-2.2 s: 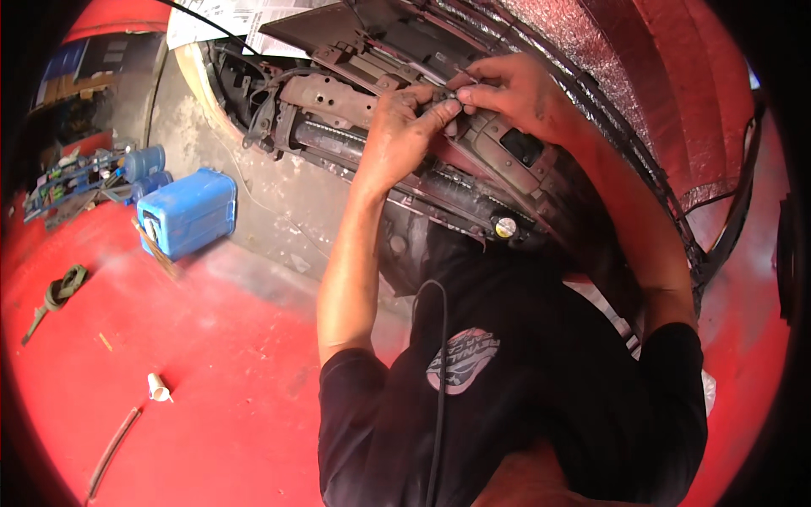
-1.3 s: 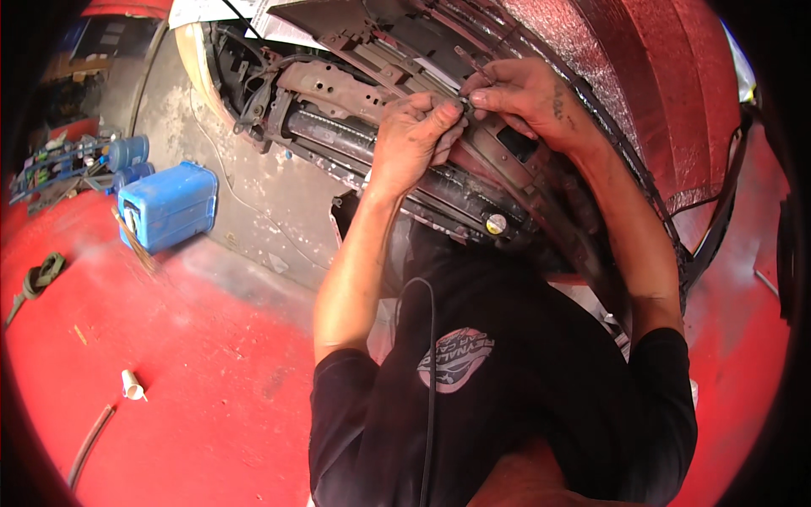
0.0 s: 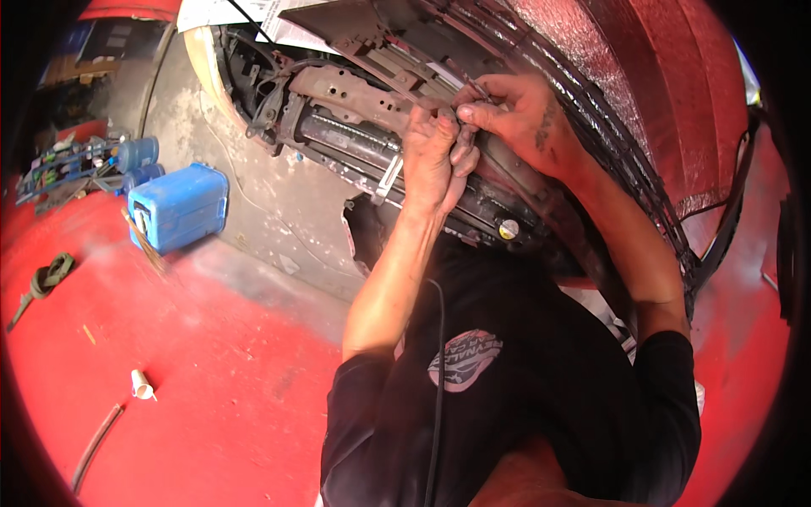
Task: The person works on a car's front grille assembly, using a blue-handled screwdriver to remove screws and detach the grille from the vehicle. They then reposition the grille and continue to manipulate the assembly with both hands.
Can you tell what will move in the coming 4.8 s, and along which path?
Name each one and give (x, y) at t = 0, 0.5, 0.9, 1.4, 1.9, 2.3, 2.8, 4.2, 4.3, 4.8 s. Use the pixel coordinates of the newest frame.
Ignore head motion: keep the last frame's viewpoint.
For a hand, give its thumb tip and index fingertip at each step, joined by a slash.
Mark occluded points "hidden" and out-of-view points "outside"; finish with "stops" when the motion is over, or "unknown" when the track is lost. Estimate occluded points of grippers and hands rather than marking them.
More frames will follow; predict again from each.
thin metal pry tool: (474, 86) (442, 11) hidden hidden hidden hidden hidden (617, 366) (647, 355) (639, 319)
handful of small black clips: hidden hidden hidden hidden hidden (371, 122) (406, 132) (600, 353) (606, 363) (571, 312)
left hand: (443, 109)/(449, 106) (377, 55)/(388, 59) (391, 46)/(371, 41) (387, 44)/(377, 41) (350, 39)/(344, 37) (356, 105)/(378, 93) (386, 104)/(410, 102) (614, 382)/(616, 373) (625, 377)/(619, 371) (628, 340)/(612, 340)
right hand: (466, 112)/(465, 111) (461, 39)/(449, 32) (416, 33)/(406, 25) (405, 38)/(392, 31) (413, 37)/(407, 33) (455, 39)/(456, 39) (508, 122)/(500, 102) (604, 340)/(603, 322) (610, 337)/(608, 331) (578, 307)/(576, 304)

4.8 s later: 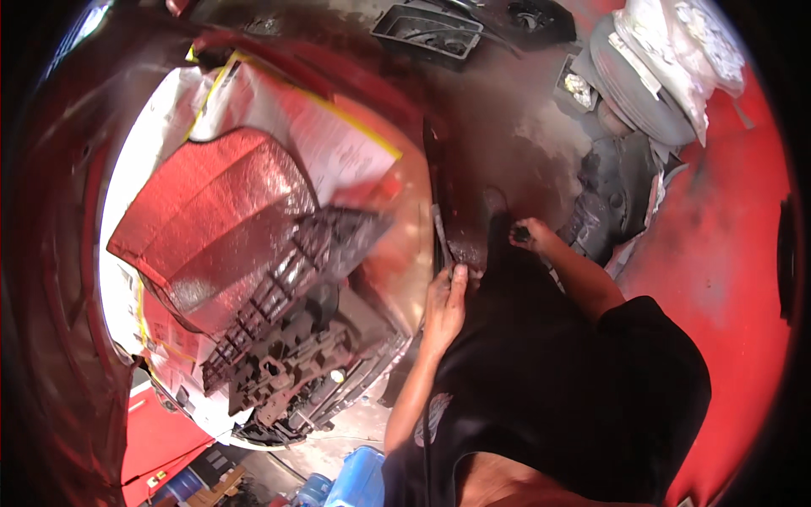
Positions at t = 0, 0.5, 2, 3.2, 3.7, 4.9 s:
thin metal pry tool: (441, 238) (448, 240) (411, 390) (368, 412) (399, 407) hidden
handful of small black clips: (521, 233) (488, 93) hidden hidden hidden hidden
left hand: (459, 266)/(471, 277) (463, 250)/(470, 266) (411, 378)/(418, 363) (487, 378)/(489, 376) (543, 365)/(542, 361) (472, 413)/(474, 410)
right hand: (516, 223)/(513, 225) (486, 83)/(482, 85) (459, 359)/(433, 349) (388, 402)/(374, 399) (412, 387)/(403, 384) (247, 341)/(232, 334)

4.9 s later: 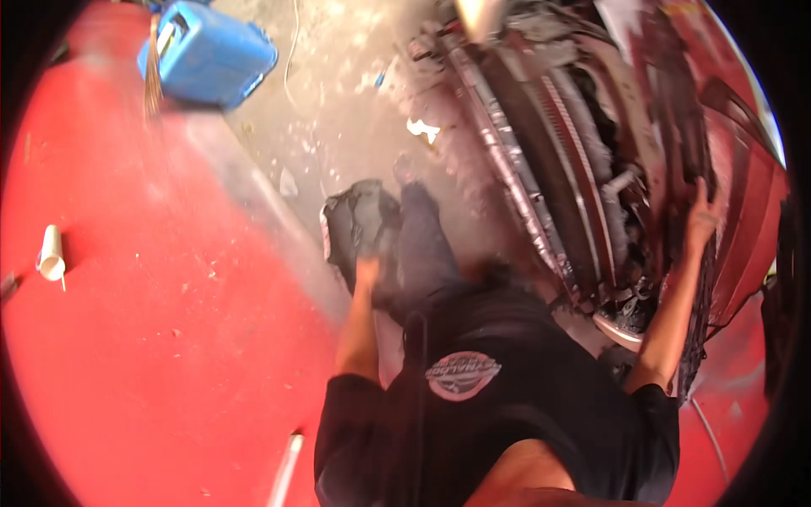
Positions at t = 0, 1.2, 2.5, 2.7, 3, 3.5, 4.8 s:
black plastic front grille assembly: (672, 139) (672, 139) (672, 139) (672, 139) (672, 139) (670, 204) (659, 222)
blue-handled screwdriver: (380, 80) hidden (651, 299) (675, 282) (712, 273) (687, 315) hidden
left hand: (377, 266)/(378, 267) (398, 146)/(398, 144) (582, 261)/(580, 243) (603, 257)/(603, 230) (656, 246)/(653, 222) (646, 100)/(639, 107) (617, 216)/(615, 202)
right hand: (700, 188)/(710, 176) (757, 252)/(756, 244) (710, 233)/(715, 223) (715, 236)/(713, 232) (682, 261)/(676, 250) (658, 314)/(665, 306) (667, 323)/(676, 315)

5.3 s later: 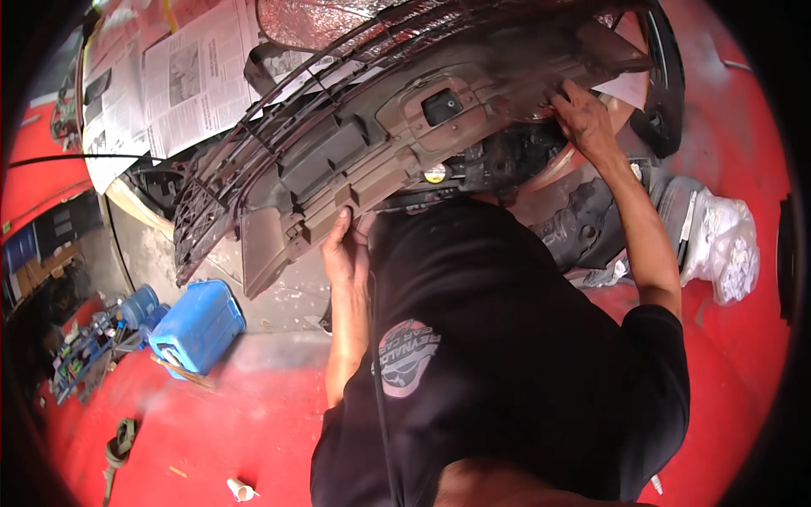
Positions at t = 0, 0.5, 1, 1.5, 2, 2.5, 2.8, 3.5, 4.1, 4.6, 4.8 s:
black plastic front grille assembly: (405, 104) (415, 96) (415, 97) (403, 97) (393, 106) (380, 116) (372, 124) (374, 123) (369, 127) (343, 142) (333, 145)
blue-handled screwdriver: hidden hidden hidden (533, 118) (536, 108) (545, 110) (549, 105) (553, 111) (494, 110) (420, 116) (280, 182)
left hand: (343, 215)/(343, 203) (327, 211)/(337, 196) (318, 207)/(331, 188) (322, 203)/(334, 189) (324, 207)/(338, 191) (311, 245)/(312, 225) (256, 250)/(264, 233) (253, 216)/(259, 211) (258, 212)/(267, 207) stops
right hand: (564, 116)/(553, 97) (559, 107)/(557, 87) (556, 101)/(557, 79) (509, 116)/(511, 97) (512, 112)/(517, 95) (521, 108)/(526, 93) (525, 106)/(528, 91) (529, 108)/(533, 94) (536, 105)/(540, 91) (422, 127)/(415, 85) (285, 193)/(274, 173)

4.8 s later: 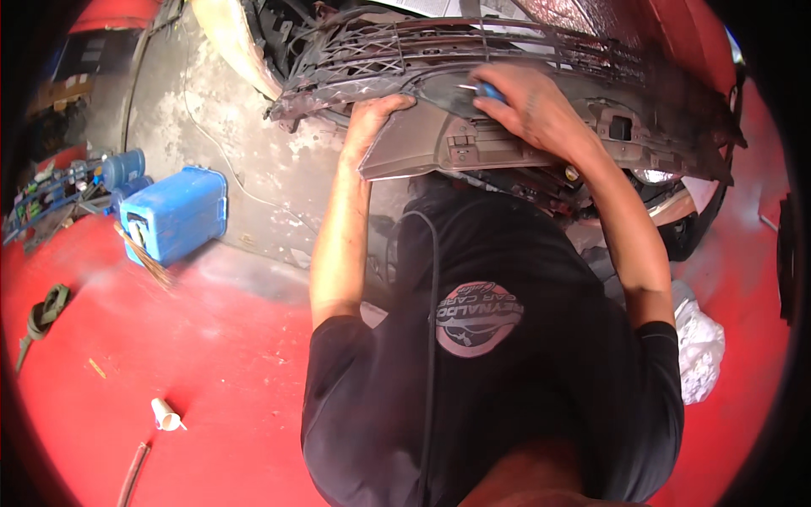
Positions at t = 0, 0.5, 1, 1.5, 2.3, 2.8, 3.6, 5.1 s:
black plastic front grille assembly: (532, 96) (507, 98) (497, 91) (502, 98) (536, 100) (532, 100) (525, 94) (521, 95)
blue-handled screwdriver: (485, 90) (438, 70) (420, 71) (447, 60) (527, 64) (500, 68) hidden hidden
right hand: (486, 102)/(481, 78) (449, 74)/(435, 63) (438, 63)/(435, 59) (463, 63)/(443, 55) (531, 76)/(527, 58) (507, 79)/(512, 73) (507, 67)/(499, 54) (369, 29)/(369, 17)

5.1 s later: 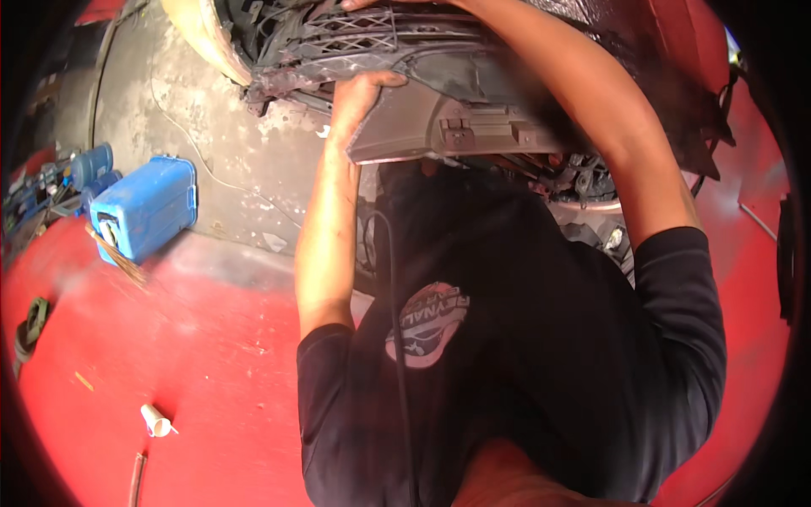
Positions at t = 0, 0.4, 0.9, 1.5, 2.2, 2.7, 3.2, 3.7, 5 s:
black plastic front grille assembly: (513, 79) (526, 81) (533, 87) (536, 84) (536, 90) (528, 87) (534, 87) (529, 84) (590, 88)
blue-handled screwdriver: hidden (510, 46) (516, 47) (502, 86) (507, 91) (590, 115) (655, 103) (635, 129) (639, 167)
left hand: (397, 79)/(399, 78) (388, 72)/(394, 74) (388, 69)/(394, 72) (389, 68)/(395, 70) (386, 76)/(389, 77) (381, 78)/(383, 79) (368, 80)/(375, 85) (357, 78)/(362, 83) (530, 151)/(548, 132)
right hand: (353, 4)/outside (504, 68)/(496, 55) (508, 64)/(507, 53) (490, 99)/(487, 80) (508, 98)/(497, 82) (576, 117)/(577, 101) (641, 97)/(647, 91) (633, 130)/(641, 123) (637, 166)/(647, 158)

